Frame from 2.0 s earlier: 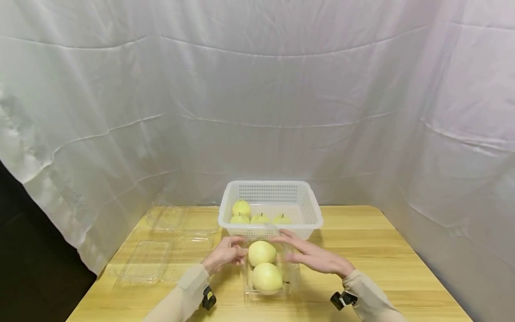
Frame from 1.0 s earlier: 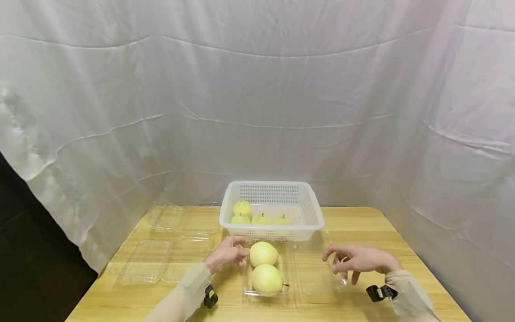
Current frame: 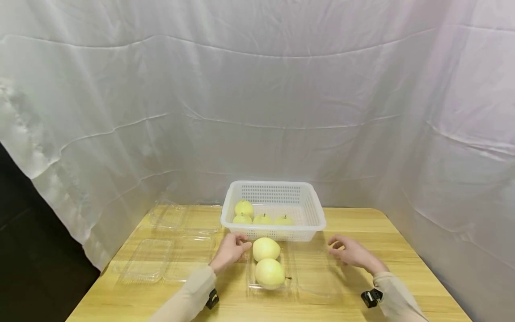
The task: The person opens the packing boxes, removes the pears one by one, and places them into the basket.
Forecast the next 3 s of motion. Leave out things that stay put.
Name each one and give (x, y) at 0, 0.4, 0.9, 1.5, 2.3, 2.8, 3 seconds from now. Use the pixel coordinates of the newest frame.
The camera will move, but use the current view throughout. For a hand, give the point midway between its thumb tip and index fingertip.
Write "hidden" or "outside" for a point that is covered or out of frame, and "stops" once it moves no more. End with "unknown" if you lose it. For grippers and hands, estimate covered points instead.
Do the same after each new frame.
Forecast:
yellow pear: (270, 273) (270, 273) (272, 274) (273, 271) (272, 250) (259, 235) (258, 235)
left hand: (252, 242) (265, 251) (278, 270) (281, 270) (278, 250) (263, 222) (259, 216)
right hand: (329, 248) (324, 231) (310, 227) stops

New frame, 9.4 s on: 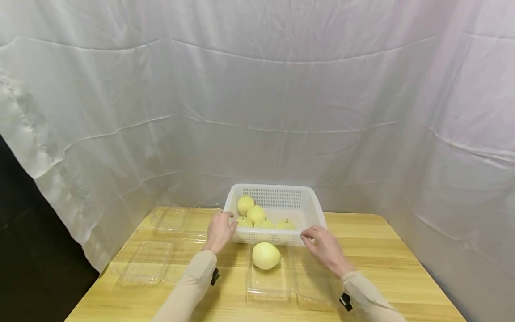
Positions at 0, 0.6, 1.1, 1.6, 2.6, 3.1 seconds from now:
yellow pear: (266, 256) (266, 256) (266, 256) (263, 260) (274, 250) (288, 228)
left hand: (237, 219) (227, 219) stops
right hand: (302, 238) (277, 250) (266, 254) (262, 262) (274, 253) (285, 232)

